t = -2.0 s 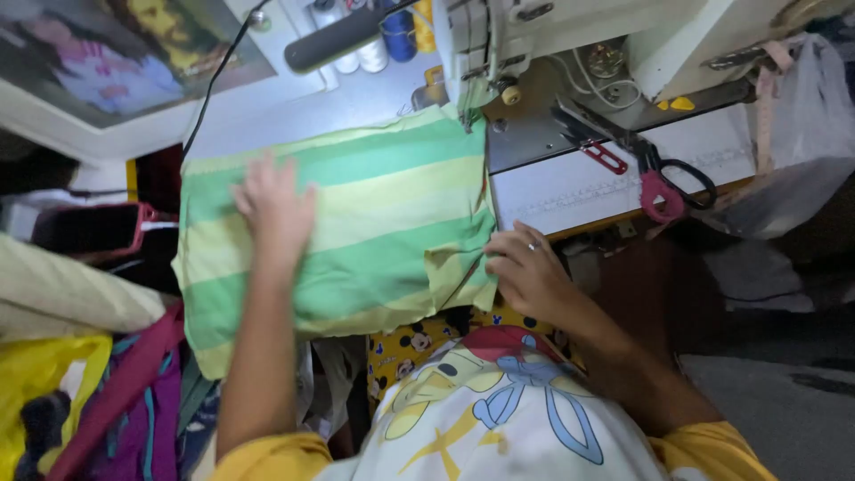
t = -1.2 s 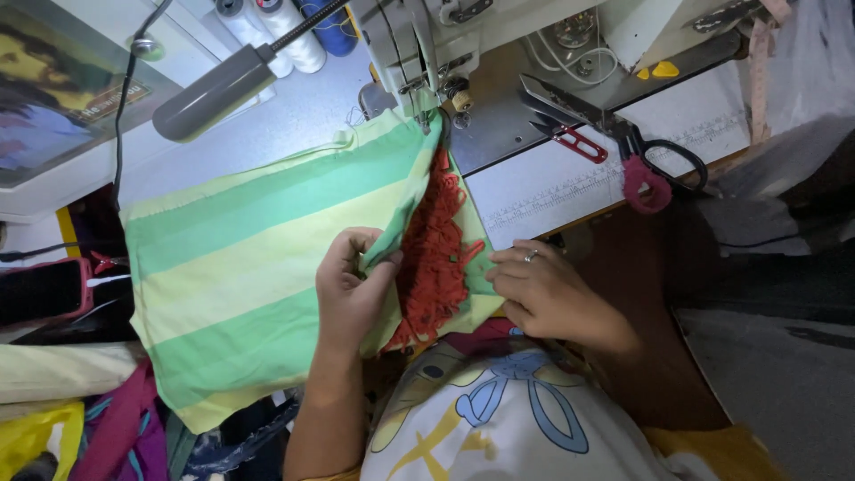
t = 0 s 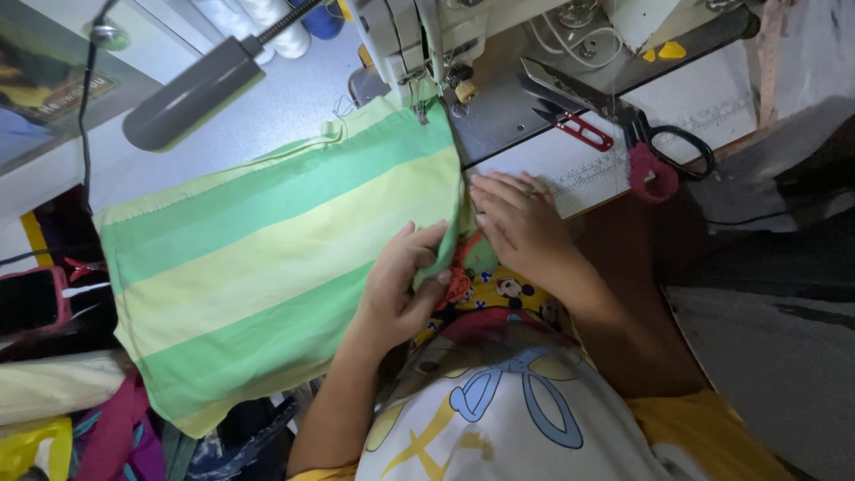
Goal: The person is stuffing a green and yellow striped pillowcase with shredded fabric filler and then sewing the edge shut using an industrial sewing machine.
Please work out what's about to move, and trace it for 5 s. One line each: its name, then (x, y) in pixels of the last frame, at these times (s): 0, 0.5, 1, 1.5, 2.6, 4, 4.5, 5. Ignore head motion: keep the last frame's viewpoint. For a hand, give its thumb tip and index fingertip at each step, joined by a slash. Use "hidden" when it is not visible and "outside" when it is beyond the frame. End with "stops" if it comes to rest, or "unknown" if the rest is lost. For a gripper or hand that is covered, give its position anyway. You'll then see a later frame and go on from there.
red and blue shredded fabric filler: (456, 281) (442, 276) (457, 280) (444, 270) (469, 248) hidden hidden (386, 348)
left hand: (449, 272)/(434, 273) (418, 265)/(404, 269) (444, 271)/(433, 276) (421, 267)/(409, 272) (461, 283)/(446, 281) (482, 290)/(477, 278) (468, 333)/(473, 260) (377, 391)/(373, 370)
right hand: (478, 218)/(468, 197) (446, 228)/(433, 201) (463, 226)/(448, 204) (457, 205)/(459, 198) (488, 223)/(477, 213) (471, 297)/(459, 290) (492, 270)/(466, 271) (478, 301)/(473, 265)

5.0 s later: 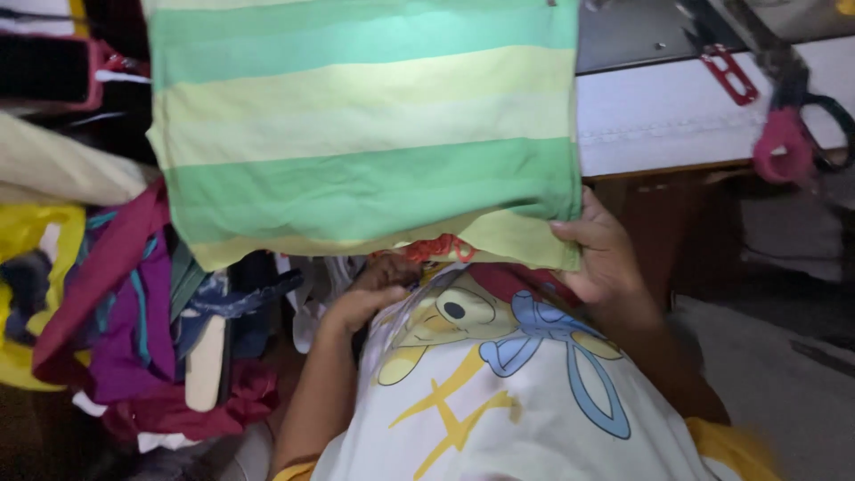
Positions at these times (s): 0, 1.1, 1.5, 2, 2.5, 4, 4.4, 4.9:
green and yellow striped pillowcase: (367, 118) (376, 100) (384, 108) (391, 103) (386, 92) (377, 97) (372, 93) (375, 90)
red and blue shredded fabric filler: (434, 249) (367, 147) (377, 160) (341, 84) stops
left hand: (404, 290)/(404, 270) (311, 51)/(282, 22) (333, 46)/(304, 22) (439, 129)/(419, 86) (543, 108)/(552, 57) (518, 111)/(518, 42) (535, 108)/(543, 53) (539, 107)/(544, 49)
right hand: (551, 229)/(558, 191) (556, 244)/(544, 224) (565, 270)/(550, 231) (549, 246)/(539, 234) (556, 243)/(553, 208) (567, 251)/(555, 222) (547, 216)/(551, 191) (546, 224)/(561, 198)

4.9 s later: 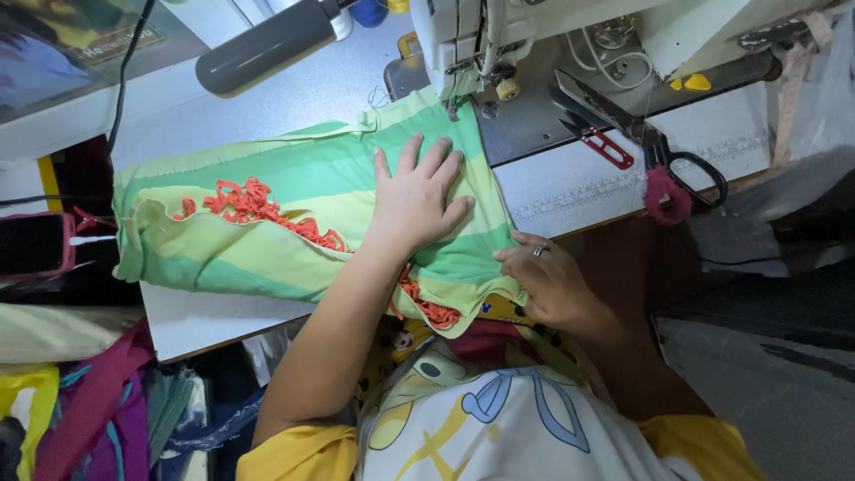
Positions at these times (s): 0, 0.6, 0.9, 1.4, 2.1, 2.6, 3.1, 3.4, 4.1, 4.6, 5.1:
green and yellow striped pillowcase: (323, 214) (324, 198) (320, 188) (309, 155) (296, 131) (298, 132) (286, 145) (281, 165) (271, 192) stops
red and blue shredded fabric filler: (287, 223) (291, 208) (290, 197) (281, 162) (283, 133) (243, 139) (263, 168) (297, 257) (253, 322) (259, 308) (321, 277)
left hand: (465, 201)/(458, 156) (464, 180)/(453, 134) (460, 164)/(446, 116) (446, 131)/(430, 80) (428, 94)/(410, 51) (377, 110)/(356, 76) (137, 194)/(78, 168) (158, 301)/(145, 295) (155, 245)/(111, 228) (183, 250)/(152, 231) (202, 324)/(198, 315)
right hand: (496, 296)/(503, 271) (505, 268)/(505, 250) (507, 248)/(504, 232) (500, 211)/(496, 202) (479, 165)/(484, 162) (475, 170)/(483, 163) (494, 177)/(485, 171) (507, 185)/(491, 178) (305, 308)/(267, 303) (315, 279)/(286, 263) (224, 328)/(234, 321)

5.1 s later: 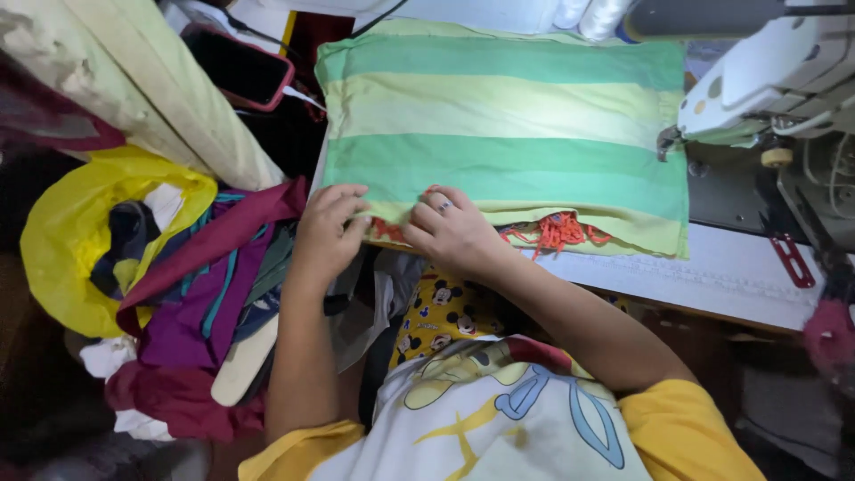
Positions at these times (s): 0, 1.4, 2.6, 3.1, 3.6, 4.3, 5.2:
green and yellow striped pillowcase: (505, 136) (479, 140) (495, 136) (493, 142) (503, 140) (516, 140) (515, 144)
red and blue shredded fabric filler: (514, 232) (468, 236) (536, 225) (546, 224) (571, 221) (587, 217) (564, 229)
left hand: (364, 217)/(368, 207) (309, 234)/(296, 219) (307, 222)/(299, 214) (313, 219)/(309, 210) (540, 216)/(537, 216) (537, 202)/(532, 201) (535, 221)/(531, 210)
right hand: (403, 230)/(410, 229) (399, 257)/(360, 234) (453, 265)/(457, 228) (513, 278)/(512, 245) (550, 253)/(547, 241) (569, 253)/(558, 242) (557, 236)/(560, 211)

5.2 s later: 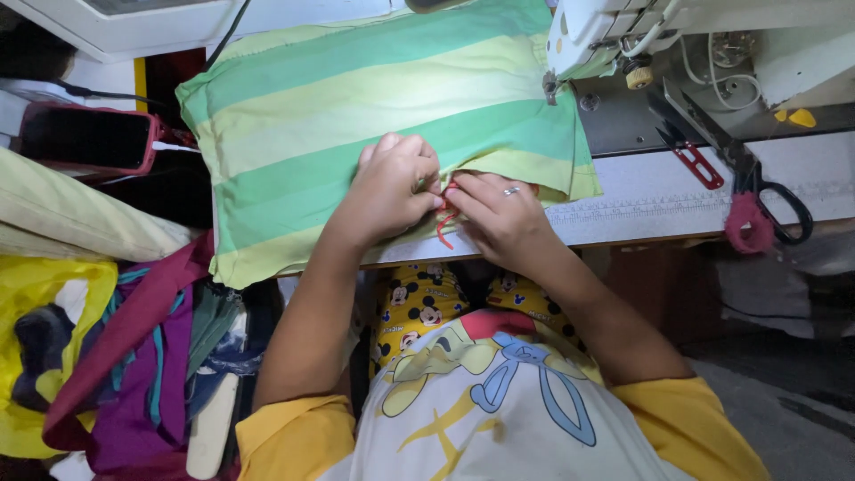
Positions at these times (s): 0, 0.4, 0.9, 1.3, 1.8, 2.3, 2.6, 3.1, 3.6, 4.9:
red and blue shredded fabric filler: (446, 214) hidden hidden hidden (524, 180) (504, 179) (490, 185) (506, 179) stops
left hand: (436, 206)/(426, 197) (451, 209)/(443, 213) (486, 223)/(481, 200) (562, 189)/(552, 162) (530, 132)/(533, 132) (540, 72)/(527, 90) (566, 102)/(549, 114) (585, 99)/(550, 114) (595, 117)/(572, 129) (454, 156)/(462, 148)
right hand: (454, 217)/(448, 192) (498, 209)/(505, 223) (566, 202)/(556, 200) (580, 177)/(571, 176) (619, 156)/(605, 146) (533, 186)/(529, 164) (538, 177)/(544, 171) (550, 179)/(544, 177) (574, 143)/(585, 112) (613, 102)/(600, 98)

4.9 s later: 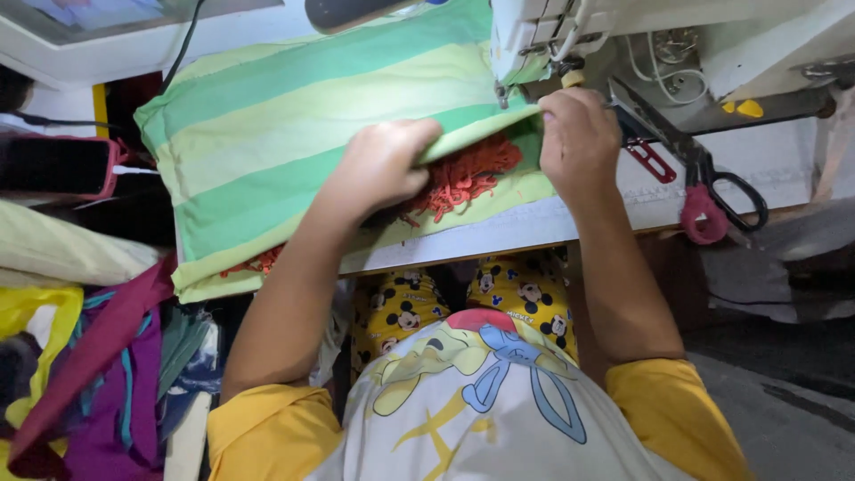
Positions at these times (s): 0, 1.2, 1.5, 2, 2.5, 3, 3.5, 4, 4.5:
green and yellow striped pillowcase: (347, 150) (331, 145) (328, 145) (322, 149) (315, 150) (322, 149) (320, 150) (313, 153) (327, 150)
red and blue shredded fabric filler: (454, 180) (379, 198) (368, 202) (360, 207) (348, 208) (353, 213) (355, 211) (330, 220) (347, 210)
left hand: (409, 167)/(414, 160) (274, 257)/(250, 233) (246, 277)/(229, 262) (247, 253)/(240, 247) (225, 264)/(186, 254) (175, 267)/(173, 266) (232, 269)/(203, 239) (248, 272)/(234, 256) (343, 237)/(327, 213)
right hand: (557, 107)/(543, 104) (277, 270)/(272, 233) (279, 231)/(286, 229) (263, 250)/(264, 242) (258, 253)/(256, 246) (227, 291)/(197, 274) (253, 277)/(237, 268) (339, 207)/(327, 198) (372, 202)/(370, 203)

